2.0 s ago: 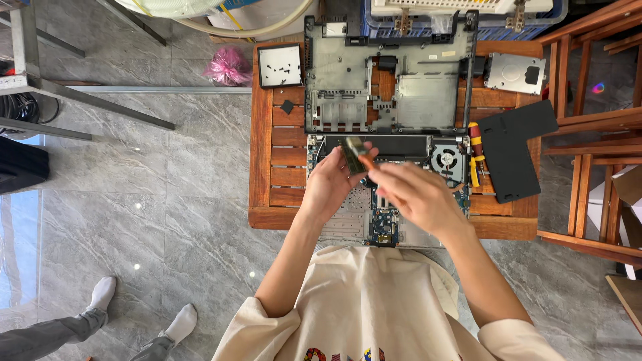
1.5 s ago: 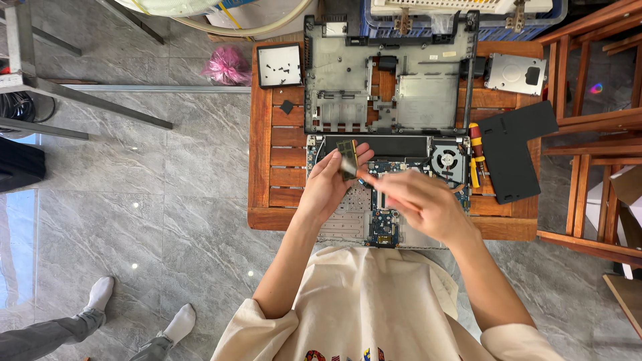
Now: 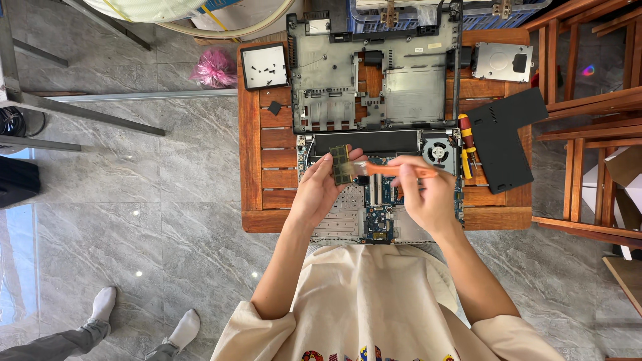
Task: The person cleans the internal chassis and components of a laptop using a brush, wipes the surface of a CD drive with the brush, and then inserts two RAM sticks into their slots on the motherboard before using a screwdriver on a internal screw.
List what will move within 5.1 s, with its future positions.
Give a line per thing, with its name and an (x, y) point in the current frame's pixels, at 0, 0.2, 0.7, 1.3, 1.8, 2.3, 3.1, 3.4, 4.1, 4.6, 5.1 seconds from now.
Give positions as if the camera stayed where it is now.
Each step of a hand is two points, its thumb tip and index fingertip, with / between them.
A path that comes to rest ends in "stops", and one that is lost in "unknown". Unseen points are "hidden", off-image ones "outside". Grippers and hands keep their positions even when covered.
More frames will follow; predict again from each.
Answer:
orange-handled brush: (386, 170) (388, 162) (377, 164) (381, 201) (389, 176) (391, 168) (427, 176) (460, 170) (456, 166) (463, 166) (467, 165)
green RAM stick: (342, 164) (344, 168) (343, 167) (343, 170) (346, 171) (345, 175) (336, 197) (331, 203) stops
left hand: (330, 157)/(348, 147) (335, 158)/(347, 151) (334, 161)/(347, 151) (334, 165)/(349, 154) (337, 166)/(352, 156) (336, 166)/(349, 160) (333, 196)/(333, 191) (309, 189)/(298, 178) (306, 194)/(299, 182) (295, 111)/(277, 111) (290, 106)/(291, 107)
right hand: (410, 169)/(392, 167) (415, 161)/(396, 158) (393, 180)/(383, 168) (386, 202)/(374, 193) (415, 175)/(396, 171) (420, 165)/(400, 165) (453, 173)/(434, 174) (490, 180)/(467, 168) (483, 174)/(465, 167) (491, 175)/(472, 166) (493, 174)/(476, 165)

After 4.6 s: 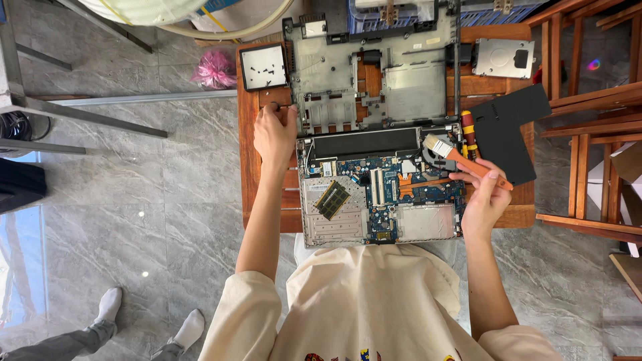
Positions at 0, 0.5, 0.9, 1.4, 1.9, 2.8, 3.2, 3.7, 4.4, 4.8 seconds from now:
orange-handled brush: (464, 162) (468, 161) (470, 161) (478, 145) (370, 89) (321, 91) (374, 80) (447, 107) (307, 124) (321, 97)
laptop bottom chassis shell: (375, 78) (375, 78) (373, 69) (376, 70) (391, 115) (386, 115) (382, 118) (384, 143) stops
left hand: (295, 110)/(277, 110) (289, 106)/(290, 106) (292, 86)/(293, 88) (287, 106)/(305, 111) (305, 155)/(304, 136) (303, 154)/(301, 137) (293, 156)/(292, 142) (303, 168)/(301, 155) stops
right hand: (492, 171)/(473, 162) (495, 170)/(477, 161) (498, 171)/(479, 162) (512, 161)/(491, 147) (401, 91)/(379, 87) (327, 100)/(316, 95) (388, 83)/(375, 76) (465, 111)/(451, 104) (310, 139)/(305, 127) (321, 116)/(319, 106)

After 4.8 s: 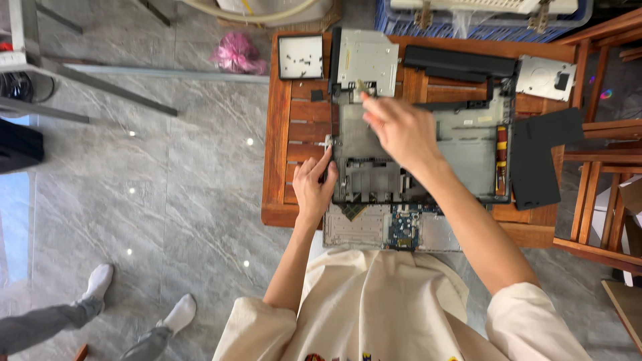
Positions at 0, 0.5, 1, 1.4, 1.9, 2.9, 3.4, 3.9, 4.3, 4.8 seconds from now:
orange-handled brush: (366, 98) (362, 112) (390, 114) (362, 154) (421, 114) (513, 110) (565, 92) (546, 113) (538, 129) (536, 133)
right hand: (363, 118)/(361, 107) (374, 114)/(366, 111) (401, 107)/(390, 111) (369, 149)/(361, 149) (440, 116)/(425, 114) (536, 109)/(517, 108) (595, 86)/(568, 88) (566, 111)/(549, 111) (554, 124)/(541, 124) (553, 133)/(538, 128)

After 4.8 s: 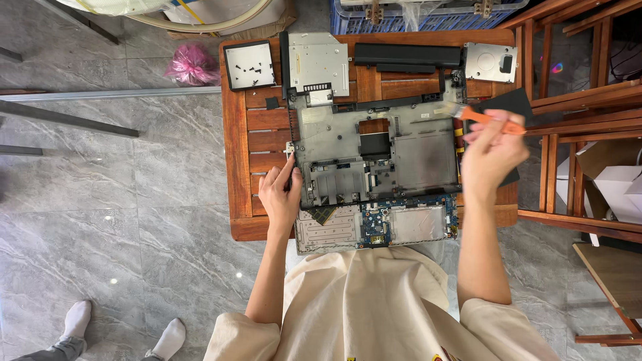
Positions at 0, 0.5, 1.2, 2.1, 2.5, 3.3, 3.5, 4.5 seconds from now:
orange-handled brush: (481, 118) (398, 121) (373, 135) (341, 155) (322, 198) (343, 174) (370, 165) (341, 209)
right hand: (496, 116)/(483, 113) (411, 120)/(399, 118) (384, 135)/(373, 132) (352, 156)/(340, 152) (325, 200)/(317, 192) (360, 173)/(349, 170) (381, 165)/(369, 162) (354, 205)/(343, 207)

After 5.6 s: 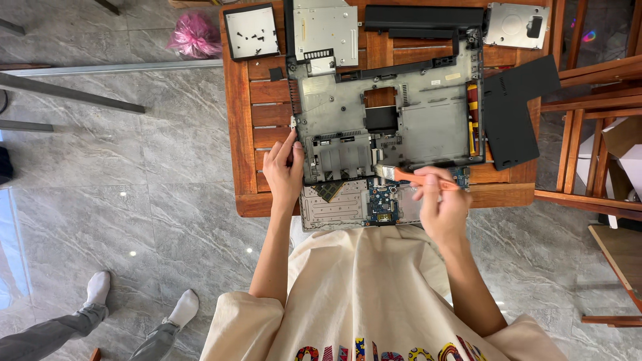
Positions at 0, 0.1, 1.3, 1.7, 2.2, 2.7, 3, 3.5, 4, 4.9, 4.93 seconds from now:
orange-handled brush: (413, 178) (431, 170) (444, 147) (441, 137) (446, 128) (487, 110) (474, 99) (491, 70) (468, 96) (396, 104) (391, 109)
right hand: (430, 175)/(416, 176) (453, 169)/(436, 169) (465, 146)/(447, 146) (462, 136)/(443, 134) (470, 124)/(450, 126) (515, 107)/(496, 105) (500, 97)/(481, 96) (495, 83)/(485, 72) (467, 118)/(463, 110) (401, 133)/(391, 119) (398, 141)/(387, 128)

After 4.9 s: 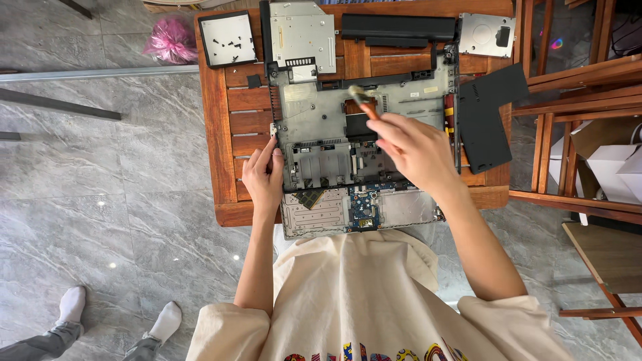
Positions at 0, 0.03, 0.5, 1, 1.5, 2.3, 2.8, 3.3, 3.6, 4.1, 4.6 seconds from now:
orange-handled brush: (370, 111) (365, 116) (405, 166) (392, 174) (409, 179) (422, 176) (472, 142) (453, 101) (464, 100) (459, 132) (481, 93)
right hand: (377, 139)/(365, 126) (374, 147)/(363, 135) (418, 171)/(404, 163) (407, 178)/(391, 197) (428, 182)/(415, 178) (444, 174)/(428, 173) (490, 141)/(475, 139) (452, 116)/(446, 108) (477, 115)/(463, 105) (475, 138)/(459, 131) (505, 101)/(485, 89)

